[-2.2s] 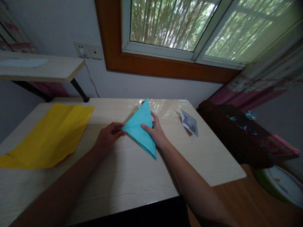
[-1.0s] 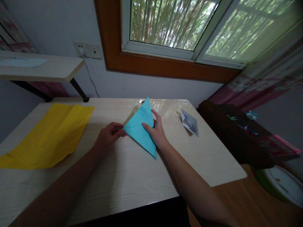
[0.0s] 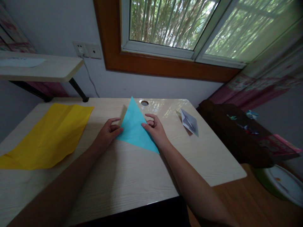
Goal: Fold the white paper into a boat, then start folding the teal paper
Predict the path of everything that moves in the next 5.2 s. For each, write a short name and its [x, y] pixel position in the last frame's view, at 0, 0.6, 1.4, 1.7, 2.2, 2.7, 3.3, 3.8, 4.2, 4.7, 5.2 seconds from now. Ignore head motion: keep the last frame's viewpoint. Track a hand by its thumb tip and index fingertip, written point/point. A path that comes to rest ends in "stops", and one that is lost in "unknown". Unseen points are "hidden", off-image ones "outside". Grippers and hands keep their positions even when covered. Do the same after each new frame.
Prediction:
teal paper folded into a triangle: [135, 129] [123, 130] [113, 121] [113, 121] [114, 121] [116, 120] [116, 120] [116, 119] [116, 119] [118, 120] [117, 126]
left hand: [124, 129]/[121, 120] [115, 122]/[113, 121] [103, 117]/[100, 119] [103, 118]/[99, 119] [105, 117]/[100, 121] [107, 118]/[101, 121] [107, 119]/[103, 119] [107, 119]/[102, 120] [107, 119]/[101, 122] [107, 118]/[102, 120] [104, 116]/[100, 117]
right hand: [142, 124]/[145, 116] [136, 133]/[138, 127] [144, 124]/[146, 122] [144, 124]/[146, 120] [144, 124]/[146, 120] [147, 123]/[151, 117] [148, 121]/[150, 118] [149, 120]/[150, 118] [150, 119]/[150, 118] [153, 117]/[152, 119] [150, 120]/[150, 123]

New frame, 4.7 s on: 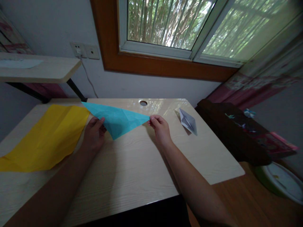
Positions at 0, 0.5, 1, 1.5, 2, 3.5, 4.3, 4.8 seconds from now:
teal paper folded into a triangle: [117, 120] [116, 126] [121, 130] [122, 130] [121, 139] [128, 152] stops
left hand: [106, 119]/[101, 121] [102, 117]/[99, 118] [96, 114]/[99, 113] [97, 115]/[101, 115] [100, 116]/[105, 118] [114, 122]/[116, 121] [116, 123]/[113, 123] [117, 125]/[115, 125]
right hand: [151, 117]/[150, 119] [148, 120]/[149, 123] [150, 120]/[150, 123] [151, 120]/[151, 122] [140, 129]/[138, 131] [131, 134]/[130, 136] stops

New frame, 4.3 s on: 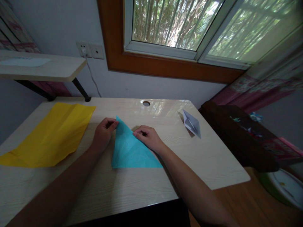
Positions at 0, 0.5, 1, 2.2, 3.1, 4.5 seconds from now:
teal paper folded into a triangle: [131, 151] [131, 153] [132, 155] [136, 160] [129, 173] [120, 176]
left hand: [119, 122]/[116, 123] [120, 124]/[118, 124] [121, 125]/[116, 124] [125, 127]/[125, 127] [129, 131]/[128, 129] [130, 134]/[125, 129]

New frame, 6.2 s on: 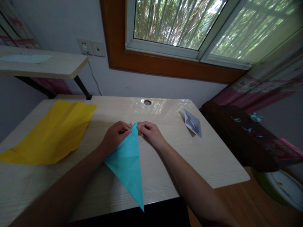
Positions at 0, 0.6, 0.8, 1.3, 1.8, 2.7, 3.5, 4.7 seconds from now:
teal paper folded into a triangle: [127, 164] [128, 164] [128, 164] [128, 164] [127, 169] [127, 170] [129, 172] [131, 173]

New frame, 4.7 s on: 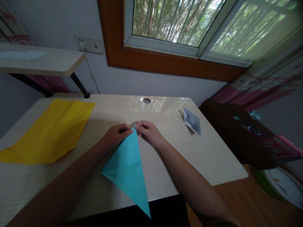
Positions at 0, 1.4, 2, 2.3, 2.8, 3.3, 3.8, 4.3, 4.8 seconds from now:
teal paper folded into a triangle: [129, 172] [133, 157] [134, 157] [134, 156] [133, 167] [133, 174] [132, 175] stops
left hand: [132, 131]/[131, 134] [127, 125]/[128, 125] [121, 119]/[123, 120] [122, 121]/[123, 120] [128, 128]/[128, 129] [130, 131]/[131, 133] [130, 132]/[132, 131] [131, 132]/[132, 132] [131, 131]/[133, 134]
right hand: [135, 127]/[136, 129] [131, 137]/[138, 138] [133, 136]/[139, 137] [132, 136]/[140, 137] [134, 128]/[134, 133] stops

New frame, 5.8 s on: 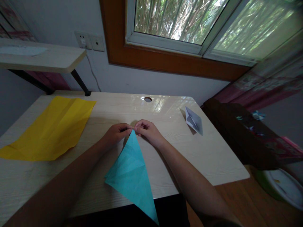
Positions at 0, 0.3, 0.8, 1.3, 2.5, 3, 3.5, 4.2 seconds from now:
teal paper folded into a triangle: [132, 177] [132, 177] [132, 177] [132, 177] [135, 163] stops
left hand: [132, 130]/[134, 132] [132, 131]/[134, 132] [132, 130]/[135, 132] [133, 132]/[133, 132] [129, 125]/[129, 125] [128, 124]/[129, 124] [130, 123]/[130, 124] [128, 123]/[129, 121]
right hand: [134, 129]/[136, 129] [134, 129]/[136, 129] [134, 129]/[136, 129] [133, 129]/[136, 128] [130, 134]/[136, 136] stops

